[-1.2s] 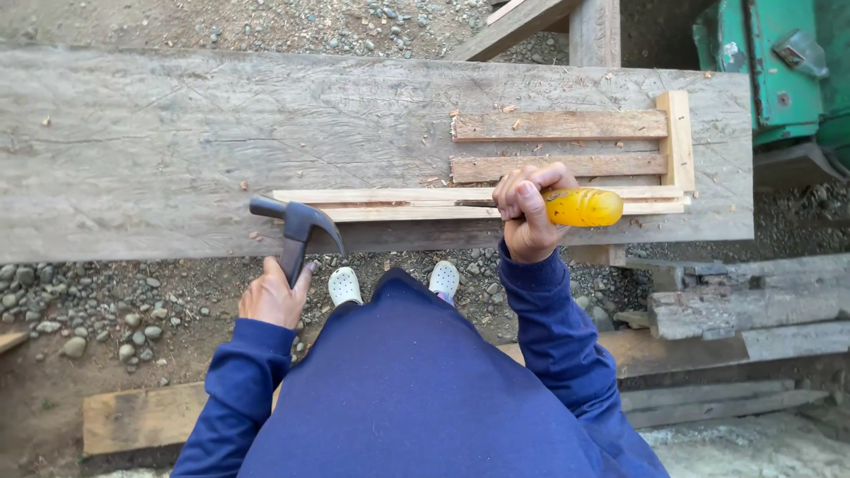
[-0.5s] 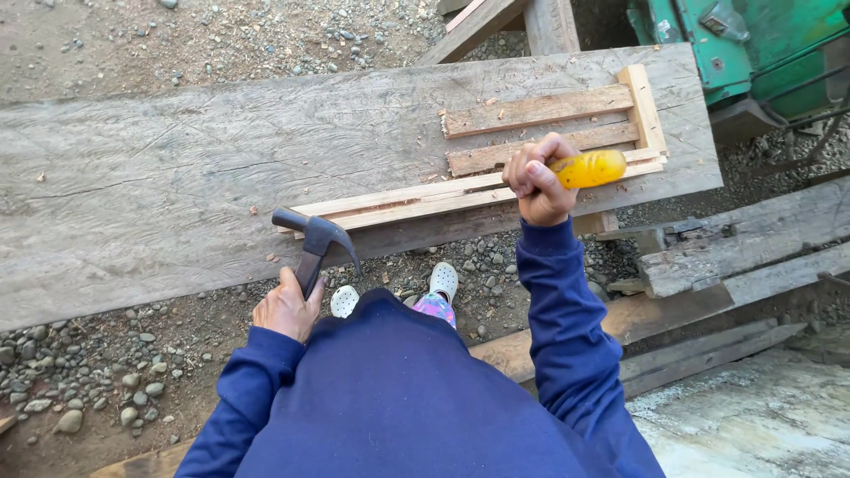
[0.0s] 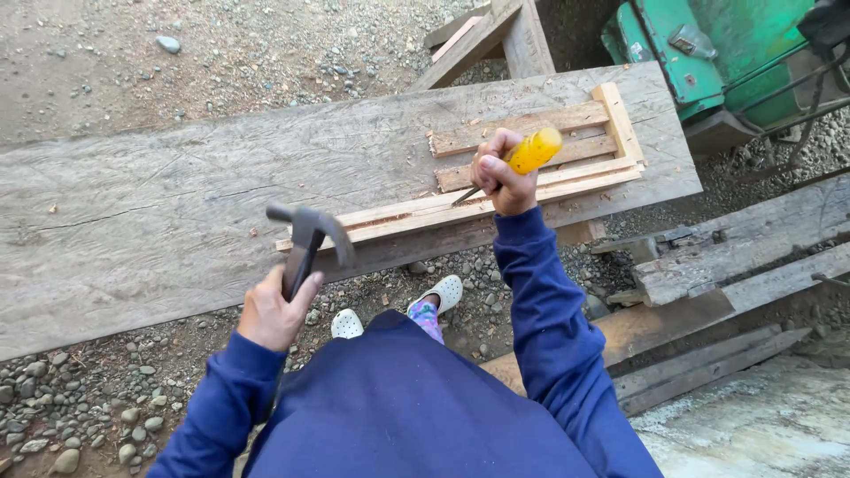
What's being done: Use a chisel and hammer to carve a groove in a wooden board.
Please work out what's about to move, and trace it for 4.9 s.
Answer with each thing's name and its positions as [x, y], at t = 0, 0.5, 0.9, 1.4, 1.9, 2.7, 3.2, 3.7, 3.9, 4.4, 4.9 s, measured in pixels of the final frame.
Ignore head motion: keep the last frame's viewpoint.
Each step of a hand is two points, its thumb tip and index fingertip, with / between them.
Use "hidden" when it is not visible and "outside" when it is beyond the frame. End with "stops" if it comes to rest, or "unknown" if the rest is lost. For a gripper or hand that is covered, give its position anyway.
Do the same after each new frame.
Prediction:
claw hammer with dark handle: [303, 250] [564, 68] [571, 133] [545, 159] [511, 170] [547, 128] [466, 165] [463, 170] [472, 174] [411, 177] [498, 131]
yellow-handled chisel: [510, 163] [506, 169] [507, 170] [508, 170] [497, 175] [491, 158] hidden hidden hidden hidden hidden
left hand: [318, 279]/[299, 290] [528, 152]/[470, 116] [541, 196]/[477, 145] [520, 209]/[462, 164] [497, 211]/[446, 174] [517, 191]/[450, 149] [452, 208]/[400, 180] [455, 207]/[407, 182] [459, 208]/[411, 184] [413, 213]/[365, 202] [479, 192]/[421, 164]
right hand: [489, 159]/[500, 164] [483, 164]/[488, 162] [501, 163]/[491, 137] [479, 164]/[472, 149] [479, 157]/[480, 144] [457, 169]/[458, 158] [431, 148]/[430, 144] [428, 153]/[438, 153] [441, 155]/[453, 160] [418, 171]/[423, 162] [428, 184]/[426, 152]

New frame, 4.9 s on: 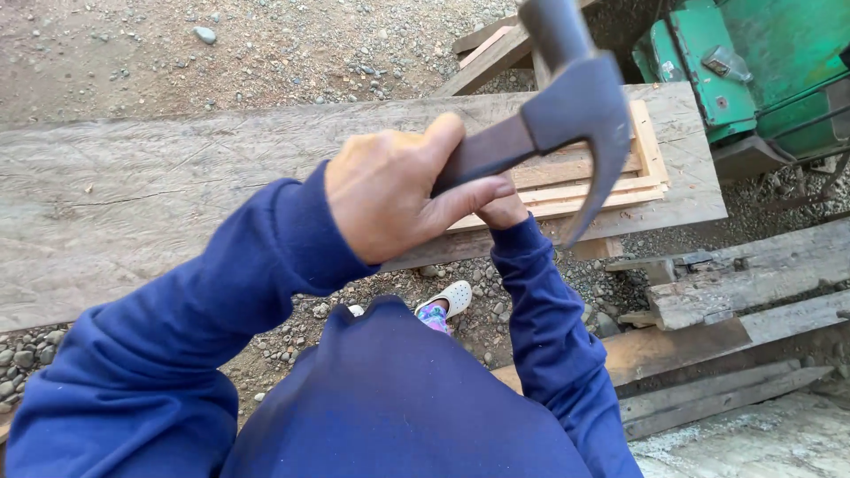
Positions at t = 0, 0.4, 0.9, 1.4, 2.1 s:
claw hammer with dark handle: [521, 135] [483, 178] [474, 173] [466, 177] [428, 187]
left hand: [497, 196]/[441, 164] [476, 215]/[425, 193] [467, 209]/[421, 188] [461, 203]/[415, 183] [425, 224]/[391, 217]
right hand: [445, 185]/[447, 154] [458, 186]/[466, 179] [454, 183]/[457, 166] [455, 186]/[462, 171] [458, 187]/[466, 177]

